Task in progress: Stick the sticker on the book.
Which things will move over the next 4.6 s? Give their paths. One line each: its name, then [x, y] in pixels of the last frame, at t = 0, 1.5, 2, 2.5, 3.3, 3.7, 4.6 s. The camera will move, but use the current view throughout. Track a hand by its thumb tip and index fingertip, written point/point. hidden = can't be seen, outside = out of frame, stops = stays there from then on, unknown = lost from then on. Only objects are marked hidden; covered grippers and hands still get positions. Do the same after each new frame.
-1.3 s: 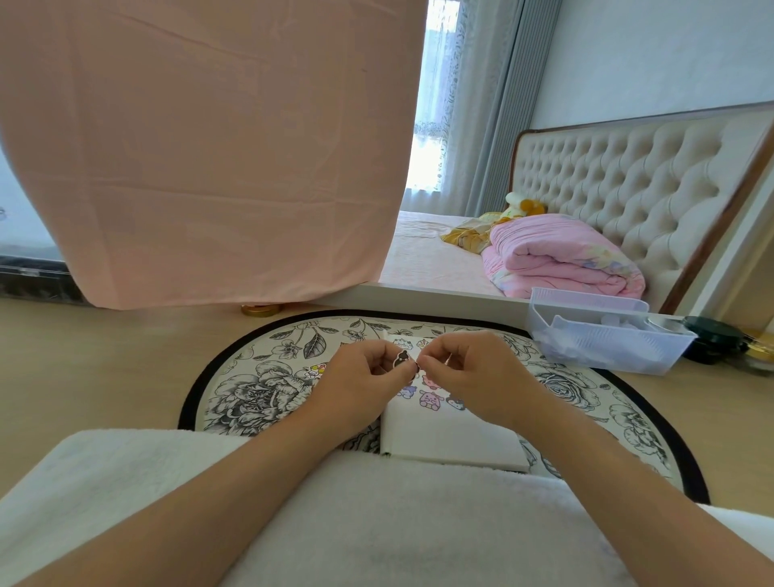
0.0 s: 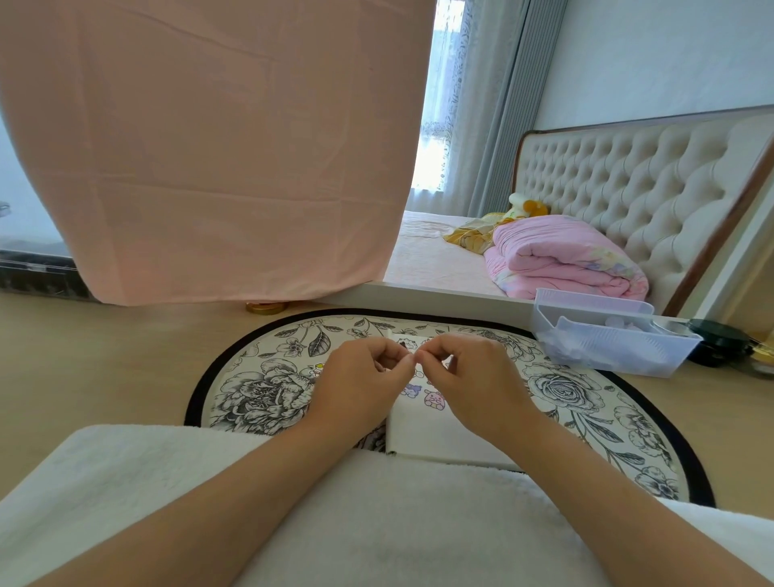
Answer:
black cartoon character sticker: [405, 357] [512, 324] [528, 329] [489, 321] [423, 328] [404, 339] [417, 363]
translucent sticker backing: hidden [521, 320] [591, 310] hidden hidden hidden hidden
left hand: [414, 354]/[412, 366] [502, 318]/[504, 325] [517, 330]/[521, 339] [475, 325]/[479, 338] [407, 337]/[410, 339] [395, 349]/[395, 359] [402, 389]/[398, 348]
right hand: [418, 351]/[413, 361] [530, 312]/[531, 324] [594, 305]/[588, 303] [494, 334]/[496, 320] [429, 331]/[430, 333] [419, 344]/[414, 346] [425, 361]/[433, 377]

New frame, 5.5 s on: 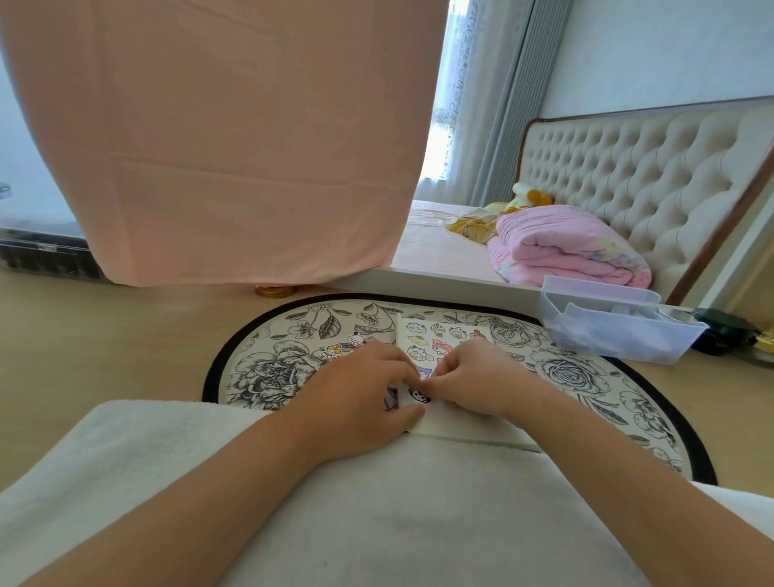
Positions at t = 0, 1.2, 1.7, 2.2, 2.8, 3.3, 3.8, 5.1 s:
white and purple cartoon sticker: [362, 354] [362, 354] [362, 354] [362, 354] [362, 354] [362, 354] [361, 353] [460, 354]
left hand: [425, 404]/[426, 385] [431, 419]/[428, 413] [430, 414]/[436, 399] [429, 421]/[441, 406] [412, 381]/[417, 367] [329, 353]/[337, 330] [333, 354]/[344, 332] [457, 351]/[461, 356]
right hand: [413, 387]/[438, 396] [446, 412]/[422, 381] [447, 415]/[423, 389] [439, 409]/[408, 368] [450, 390]/[432, 369] [358, 350]/[363, 347] [371, 338]/[381, 357] [472, 358]/[466, 359]

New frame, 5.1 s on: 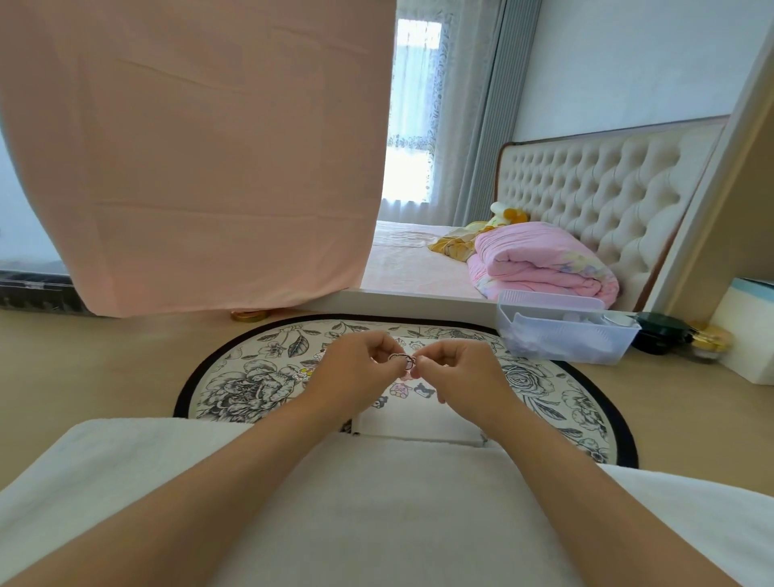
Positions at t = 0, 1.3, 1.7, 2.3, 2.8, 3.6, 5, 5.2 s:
white and purple cartoon sticker: [408, 362] [398, 367] [404, 370] [401, 377] [402, 380] [407, 368] [428, 343] [444, 326]
translucent sticker backing: hidden hidden hidden hidden hidden hidden [435, 340] [475, 318]
left hand: [404, 360]/[407, 364] [394, 368]/[399, 376] [401, 370]/[403, 378] [394, 375]/[397, 385] [396, 380]/[398, 389] [406, 366]/[402, 373] [423, 345]/[426, 352] [432, 333]/[436, 341]
right hand: [419, 365]/[412, 366] [403, 364]/[403, 375] [407, 362]/[406, 378] [408, 372]/[407, 382] [406, 375]/[405, 384] [410, 365]/[405, 374] [442, 332]/[439, 341] [488, 310]/[484, 320]

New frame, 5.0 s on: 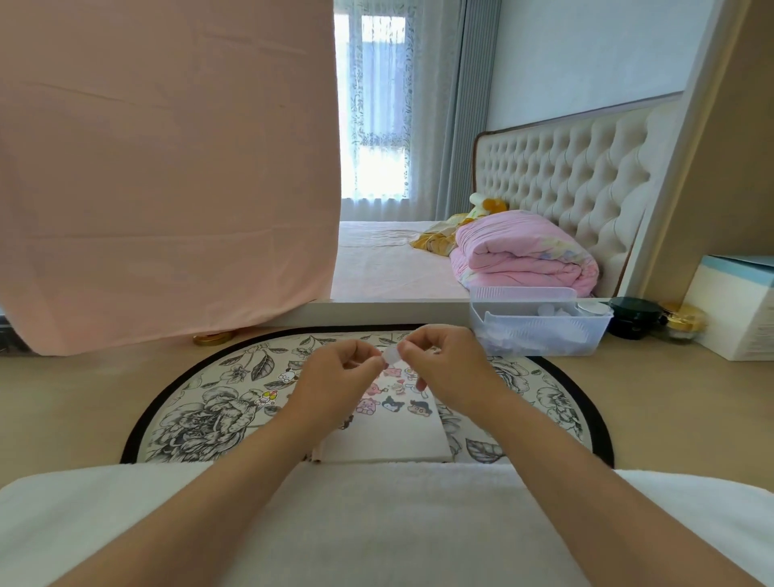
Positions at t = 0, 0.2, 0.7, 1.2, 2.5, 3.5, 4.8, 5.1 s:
white and purple cartoon sticker: [388, 356] [406, 335] [430, 341] [398, 353] [349, 394] [372, 417] hidden hidden
translucent sticker backing: [395, 352] [439, 324] [505, 302] hidden hidden hidden hidden hidden
left hand: [383, 358]/[386, 366] [394, 344]/[399, 351] [420, 348]/[429, 356] [384, 351]/[393, 364] [341, 396]/[334, 408] [352, 421]/[357, 394] [354, 429]/[367, 425] [366, 445]/[377, 410]
right hand: [402, 342]/[400, 352] [451, 314]/[447, 325] [508, 298]/[505, 293] [398, 357]/[398, 342] [353, 385]/[359, 378] [367, 406]/[390, 422] [371, 430]/[364, 422] [377, 445]/[372, 428]

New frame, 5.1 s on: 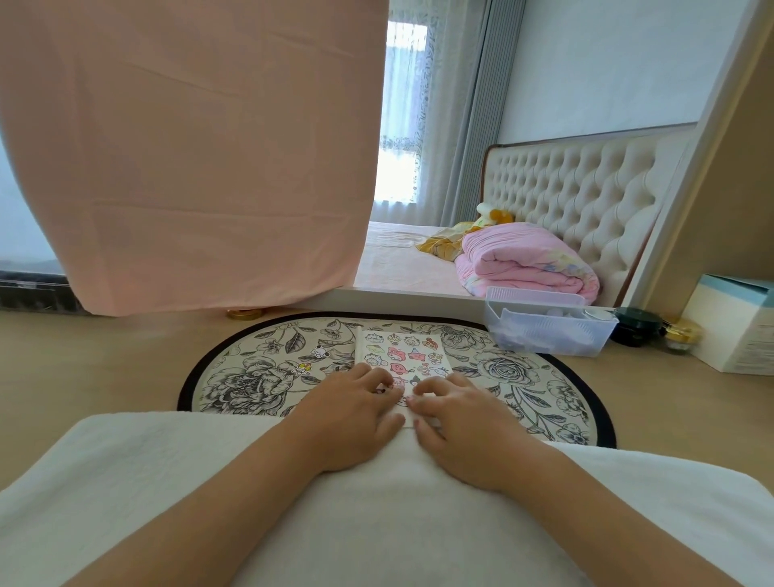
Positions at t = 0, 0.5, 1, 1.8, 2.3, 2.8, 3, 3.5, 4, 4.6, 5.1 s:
white puppy sticker with black ears: [319, 352] [319, 352] [319, 352] [319, 352] [321, 354] [323, 357] [324, 358] [338, 356] [348, 360] [396, 370] [422, 368]
left hand: [404, 410]/[406, 386] [401, 412]/[398, 394] [401, 410]/[399, 392] [386, 391]/[393, 381] [301, 363]/[309, 356] [310, 369]/[318, 369] [312, 370]/[324, 370] [331, 344]/[336, 358] [340, 353]/[342, 348] [390, 365]/[391, 362] [421, 366]/[423, 365]
right hand: [412, 412]/[403, 400] [413, 414]/[394, 383] [415, 419]/[398, 392] [418, 409]/[405, 388] [332, 340]/[326, 335] [309, 355]/[315, 353] [327, 346]/[324, 356] [347, 353]/[332, 350] [361, 352]/[355, 345] [406, 359]/[405, 370] [427, 362]/[424, 367]

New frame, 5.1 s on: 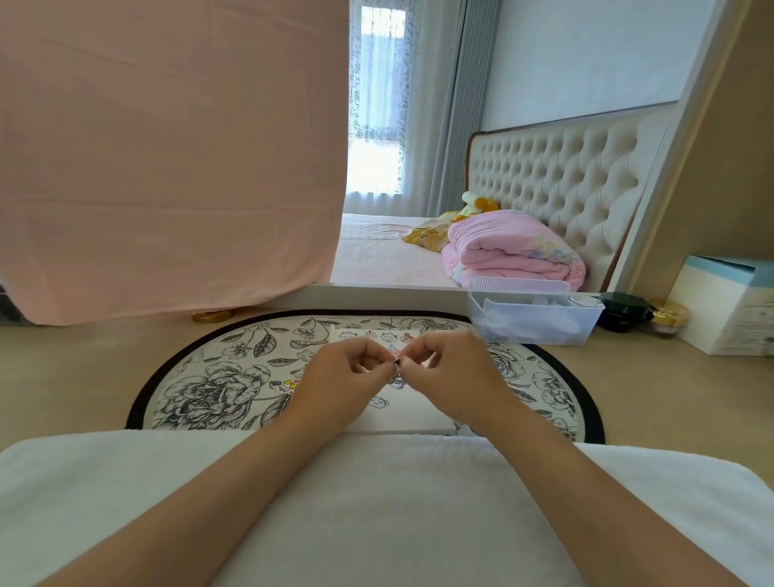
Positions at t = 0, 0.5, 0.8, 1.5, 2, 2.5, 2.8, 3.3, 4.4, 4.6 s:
white puppy sticker with black ears: [397, 368] [388, 371] [380, 371] [382, 378] [375, 379] [377, 381] [375, 380] [377, 378] [380, 370] [377, 367]
left hand: [394, 366]/[396, 365] [384, 369]/[387, 377] [377, 367]/[379, 373] [383, 372]/[381, 383] [378, 373]/[376, 384] [380, 377]/[378, 387] [377, 375]/[377, 384] [380, 372]/[378, 383] [383, 361]/[385, 374] [380, 361]/[381, 374]
right hand: [401, 361]/[398, 367] [392, 367]/[402, 376] [387, 365]/[393, 374] [389, 369]/[389, 387] [386, 368]/[383, 379] [388, 377]/[386, 387] [389, 372]/[384, 386] [390, 367]/[385, 383] [384, 359]/[383, 373] [382, 360]/[382, 373]

